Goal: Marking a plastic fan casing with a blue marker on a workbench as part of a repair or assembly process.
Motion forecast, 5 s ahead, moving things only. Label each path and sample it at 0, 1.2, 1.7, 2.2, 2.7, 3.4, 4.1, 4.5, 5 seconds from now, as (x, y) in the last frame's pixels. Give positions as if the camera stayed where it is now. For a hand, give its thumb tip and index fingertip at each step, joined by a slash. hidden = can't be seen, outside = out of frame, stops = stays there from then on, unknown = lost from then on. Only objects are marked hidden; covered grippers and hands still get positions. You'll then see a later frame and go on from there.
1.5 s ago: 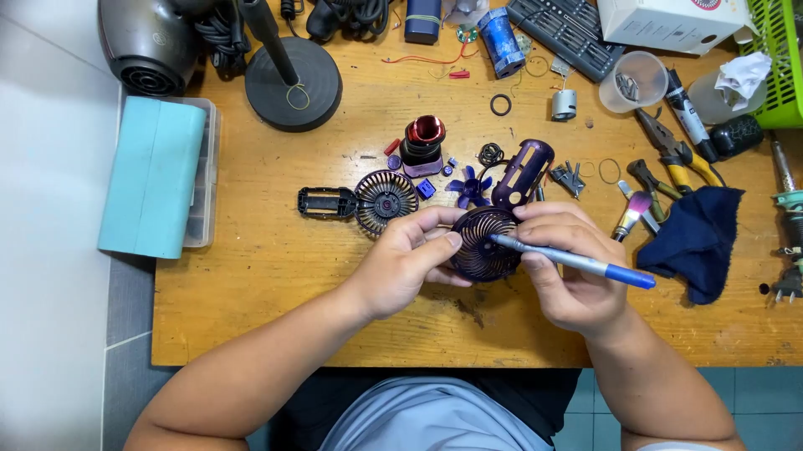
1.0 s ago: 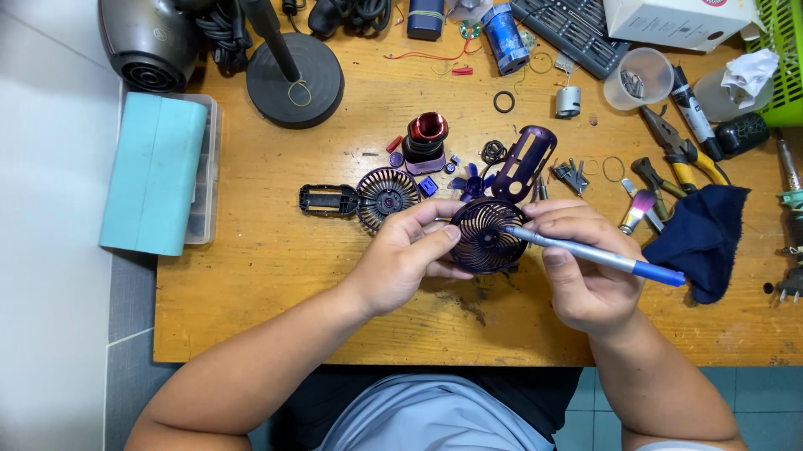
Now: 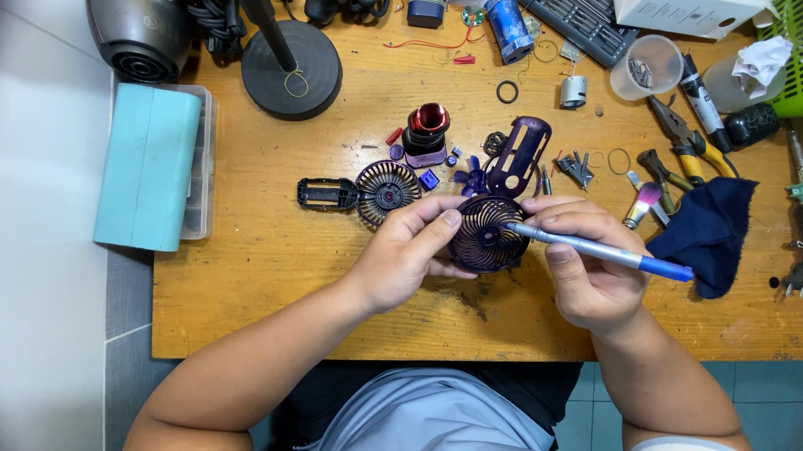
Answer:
blue and silver marker: (597, 249) (584, 255) (576, 257) (576, 256) (579, 255) (570, 259) (574, 259) (571, 264) (591, 251)
left hand: (454, 214)/(478, 206) (448, 226)/(472, 222) (451, 226)/(473, 222) (454, 229)/(468, 226) stops
right hand: (550, 239)/(542, 224) (536, 237)/(535, 219) (530, 239)/(530, 219) (530, 239)/(529, 221) (531, 239)/(532, 221) (524, 248)/(519, 232) (528, 251)/(521, 230) (522, 254)/(517, 240) (543, 233)/(542, 217)

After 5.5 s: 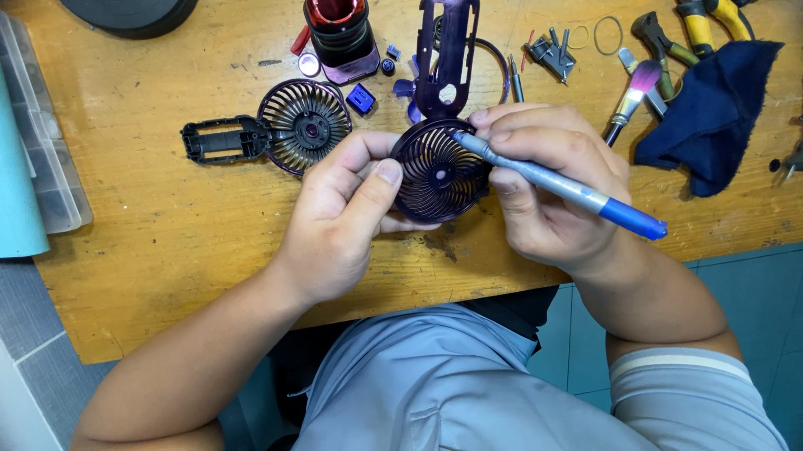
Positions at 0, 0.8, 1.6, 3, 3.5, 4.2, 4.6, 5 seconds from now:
blue and silver marker: (558, 183) (563, 185) (565, 184) (545, 194) (548, 193) (591, 170) (554, 199) (548, 204)
left hand: (395, 168)/(416, 159) (398, 168)/(419, 156) (396, 165)/(418, 155) (398, 165)/(420, 156) (399, 165)/(421, 153) (384, 153)/(413, 128) (395, 163)/(419, 135) (395, 162)/(419, 134)
right hand: (499, 170)/(496, 140) (499, 171)/(496, 148) (501, 172)/(497, 146) (481, 193)/(477, 169) (486, 189)/(480, 168) (531, 169)/(515, 143) (490, 199)/(481, 168) (482, 202)/(476, 177)

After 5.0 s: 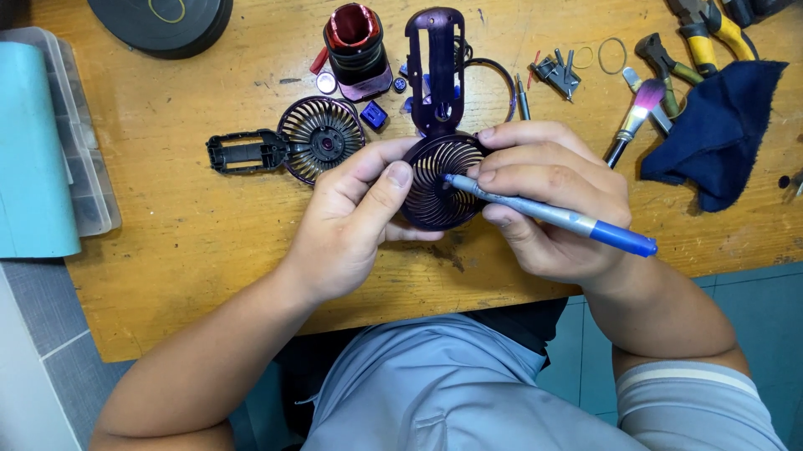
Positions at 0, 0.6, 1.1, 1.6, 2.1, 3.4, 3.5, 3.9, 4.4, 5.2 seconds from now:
blue and silver marker: (550, 213) (552, 207) (561, 208) (559, 205) (554, 204) (580, 197) (576, 194) (570, 194) (558, 199) (551, 203)
left hand: (404, 173)/(428, 147) (406, 173)/(427, 148) (403, 176)/(427, 149) (405, 178)/(428, 156) (405, 178)/(427, 156) (406, 175)/(426, 153) (404, 171)/(422, 146) (396, 175)/(412, 156) (401, 180)/(416, 161) (401, 180)/(418, 160)
right hand: (486, 211)/(481, 187) (491, 203)/(486, 176) (501, 204)/(494, 174) (501, 202)/(492, 173) (496, 196)/(491, 167) (520, 181)/(519, 155) (517, 182)/(515, 154) (509, 181)/(505, 155) (500, 185)/(495, 159) (492, 198)/(487, 169)

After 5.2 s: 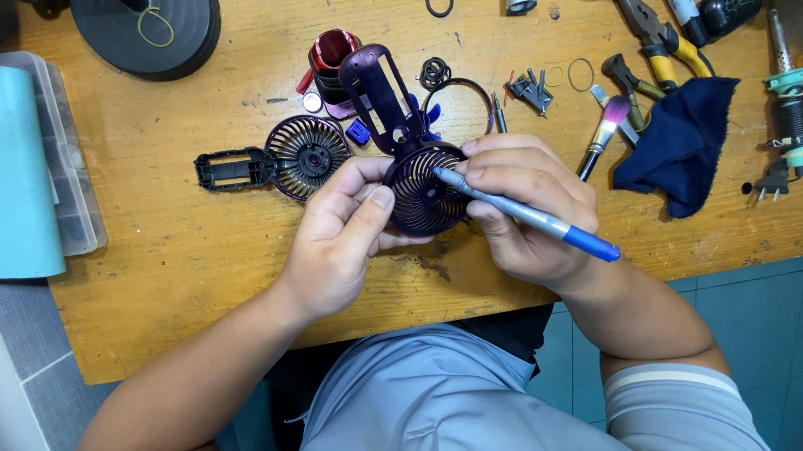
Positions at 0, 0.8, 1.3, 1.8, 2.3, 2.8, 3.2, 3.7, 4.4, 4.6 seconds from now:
blue and silver marker: (527, 213) (524, 220) (530, 219) (540, 214) (529, 222) (536, 210) (537, 210) (530, 217) (544, 212) (545, 212)
right hand: (472, 210)/(467, 182) (468, 216)/(464, 193) (473, 217)/(468, 194) (480, 210)/(475, 185) (474, 223)/(469, 199) (476, 208)/(473, 184) (482, 205)/(476, 178) (472, 214)/(468, 188) (491, 202)/(485, 179) (492, 200)/(487, 180)

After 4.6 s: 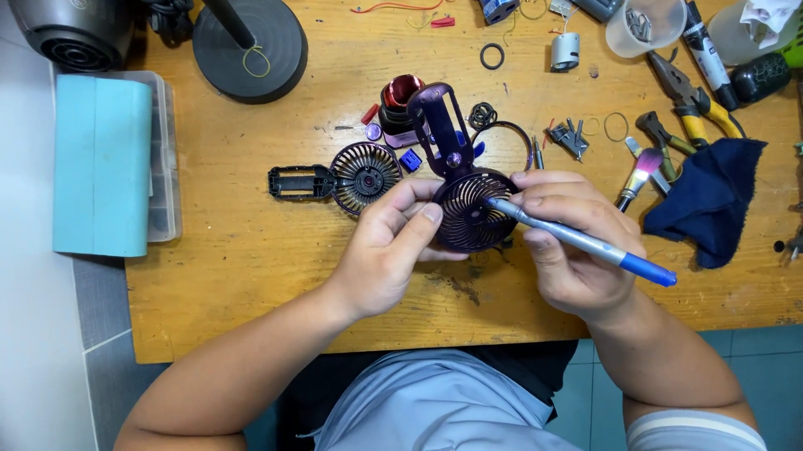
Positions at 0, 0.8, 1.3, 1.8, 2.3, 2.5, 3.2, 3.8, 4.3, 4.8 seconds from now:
blue and silver marker: (580, 241) (573, 240) (570, 236) (570, 238) (571, 238) (570, 238) (568, 239) (555, 248) (575, 238) (563, 238)
left hand: (436, 211)/(452, 194) (434, 208)/(449, 197) (438, 206)/(453, 192) (441, 202)/(456, 192) (444, 202)/(458, 194) (442, 203)/(457, 194) (434, 211)/(444, 210) stops
right hand: (531, 226)/(528, 208) (526, 232)/(519, 210) (524, 228)/(519, 206) (523, 228)/(518, 207) (523, 225)/(521, 207) (522, 228)/(519, 209) (517, 231)/(513, 211) (506, 239)/(502, 217) (526, 226)/(524, 203) (517, 226)/(517, 200)

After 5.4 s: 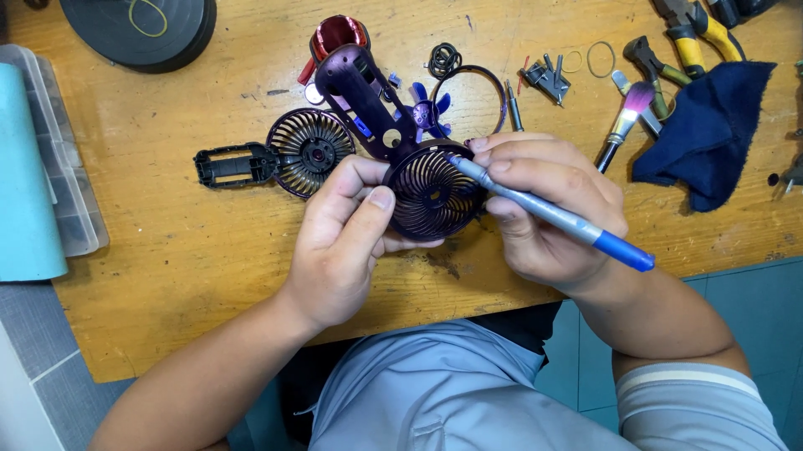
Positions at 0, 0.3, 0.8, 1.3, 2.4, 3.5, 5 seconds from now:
blue and silver marker: (552, 212) (573, 201) (572, 201) (550, 204) (554, 206) (604, 205) (537, 228)
right hand: (499, 204)/(494, 171) (516, 189)/(514, 159) (512, 185)/(515, 158) (493, 192)/(491, 162) (496, 198)/(492, 169) (547, 197)/(541, 163) (477, 225)/(471, 195)

